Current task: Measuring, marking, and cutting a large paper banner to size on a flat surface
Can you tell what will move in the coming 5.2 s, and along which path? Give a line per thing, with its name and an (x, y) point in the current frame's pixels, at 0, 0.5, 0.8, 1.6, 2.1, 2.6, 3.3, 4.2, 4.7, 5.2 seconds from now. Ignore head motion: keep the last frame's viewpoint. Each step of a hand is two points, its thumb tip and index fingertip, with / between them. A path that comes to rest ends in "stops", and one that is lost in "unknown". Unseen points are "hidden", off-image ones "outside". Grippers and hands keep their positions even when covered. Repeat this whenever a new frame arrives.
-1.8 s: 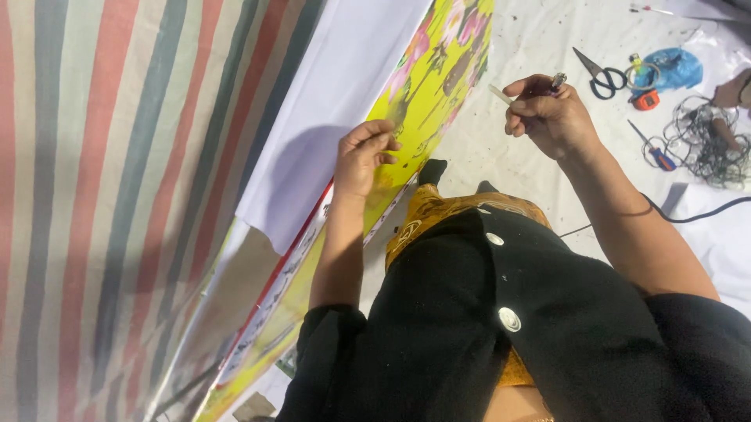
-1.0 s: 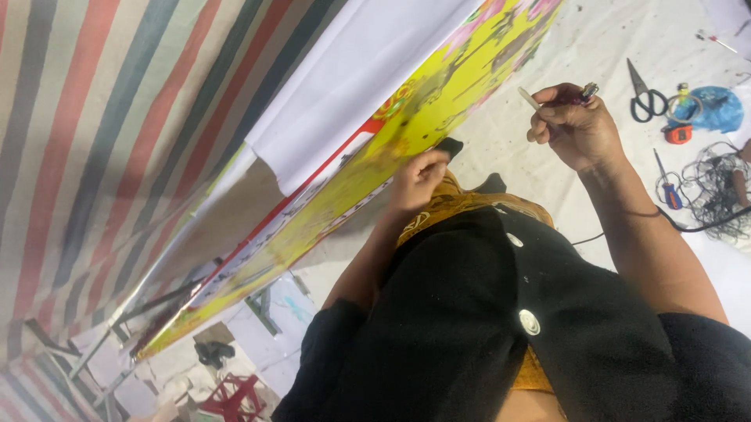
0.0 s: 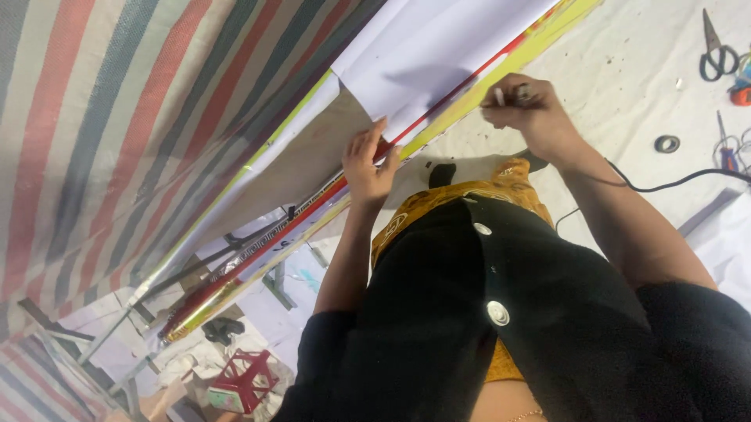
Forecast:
translucent hot glue stick: (499, 98) hidden hidden hidden hidden hidden hidden hidden (405, 160) (377, 165)
dark red cigarette lighter: (524, 95) (424, 146) (421, 144) (427, 149) (469, 114) (472, 117) (518, 69) (466, 104) (420, 152) (446, 149)
left hand: (399, 145)/(385, 120) (388, 148)/(390, 135) (391, 146)/(391, 138) (395, 146)/(397, 141) (392, 146)/(397, 147) (394, 148)/(404, 135) (394, 163)/(400, 132) (386, 158)/(382, 135) (409, 168)/(415, 153) (379, 152)/(385, 144)
right hand: (486, 114)/(488, 108) (433, 129)/(409, 124) (416, 130)/(407, 124) (416, 141)/(418, 129) (486, 104)/(464, 79) (489, 105)/(462, 74) (539, 63)/(521, 18) (444, 125)/(445, 115) (402, 178)/(403, 168) (422, 158)/(429, 148)

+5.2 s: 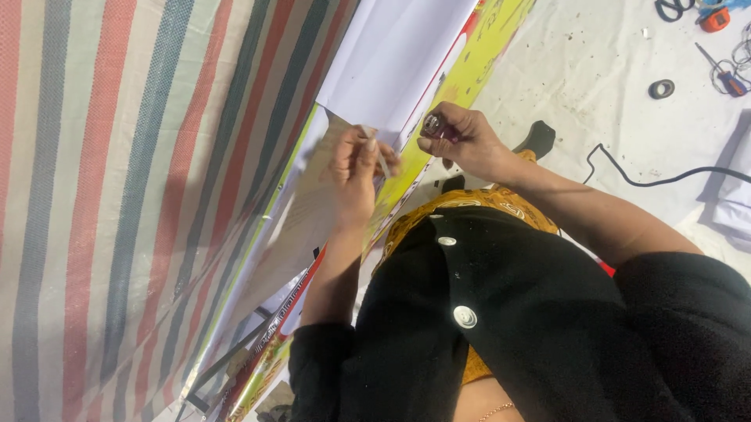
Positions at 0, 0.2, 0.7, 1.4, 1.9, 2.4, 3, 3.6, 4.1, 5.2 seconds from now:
translucent hot glue stick: (379, 155) (396, 147) (413, 154) (419, 149) (417, 148) (413, 144) (435, 139) (437, 125) (416, 120) (410, 128)
dark red cigarette lighter: (440, 128) (442, 127) (450, 140) (445, 147) (444, 147) (454, 134) (475, 136) (466, 125) (428, 127) (425, 120)
left hand: (377, 141)/(380, 134) (394, 151)/(399, 147) (414, 158)/(410, 152) (420, 155)/(416, 150) (418, 156)/(414, 150) (416, 143)/(417, 142) (431, 133)/(429, 130) (397, 144)/(390, 128) (386, 140)/(389, 134) (395, 147)/(392, 141)
right hand: (420, 143)/(424, 133) (431, 127)/(433, 135) (447, 122)/(438, 146) (439, 127)/(435, 151) (436, 127)/(441, 155) (428, 143)/(429, 139) (436, 140)/(443, 127) (447, 138)/(440, 123) (429, 131)/(422, 121) (417, 135)/(412, 131)

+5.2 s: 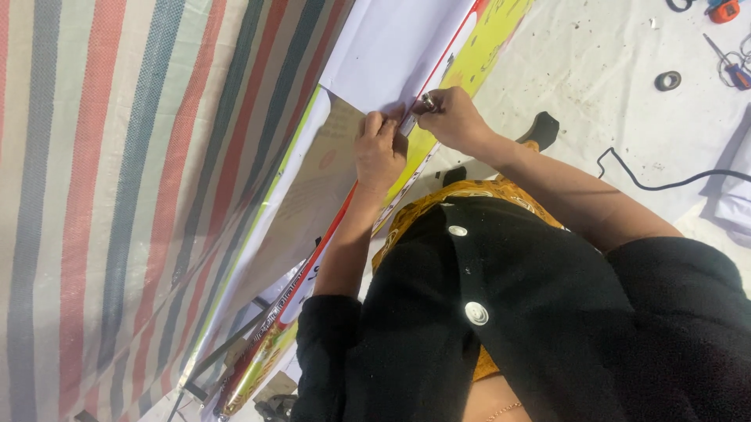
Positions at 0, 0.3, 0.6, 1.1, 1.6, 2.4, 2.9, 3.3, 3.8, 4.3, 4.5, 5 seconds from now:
translucent hot glue stick: (415, 113) (412, 128) (431, 141) (461, 141) (483, 117) (499, 104) (511, 99) (491, 71) (430, 45) (414, 62) (414, 63) hidden
dark red cigarette lighter: (431, 104) (428, 118) (448, 129) (484, 127) (514, 107) (532, 96) (544, 95) (512, 78) (436, 80) (418, 96) (420, 93) (537, 66)
left hand: (400, 132)/(396, 125) (398, 136)/(403, 114) (398, 141)/(405, 105) (397, 146)/(408, 108) (406, 156)/(404, 111) (437, 142)/(421, 88) (427, 146)/(421, 84) (417, 166)/(404, 115) (415, 171)/(397, 125) (407, 164)/(396, 124) (405, 164)/(396, 124) (455, 108)/(439, 49)
right hand: (422, 120)/(417, 116) (420, 133)/(417, 129) (434, 143)/(429, 142) (469, 143)/(467, 137) (490, 120)/(489, 113) (505, 107)/(502, 95) (515, 105)/(513, 94) (494, 85)/(484, 77) (414, 76)/(426, 58) (402, 99)/(412, 80) (411, 91)/(411, 80) (505, 72)/(511, 69)

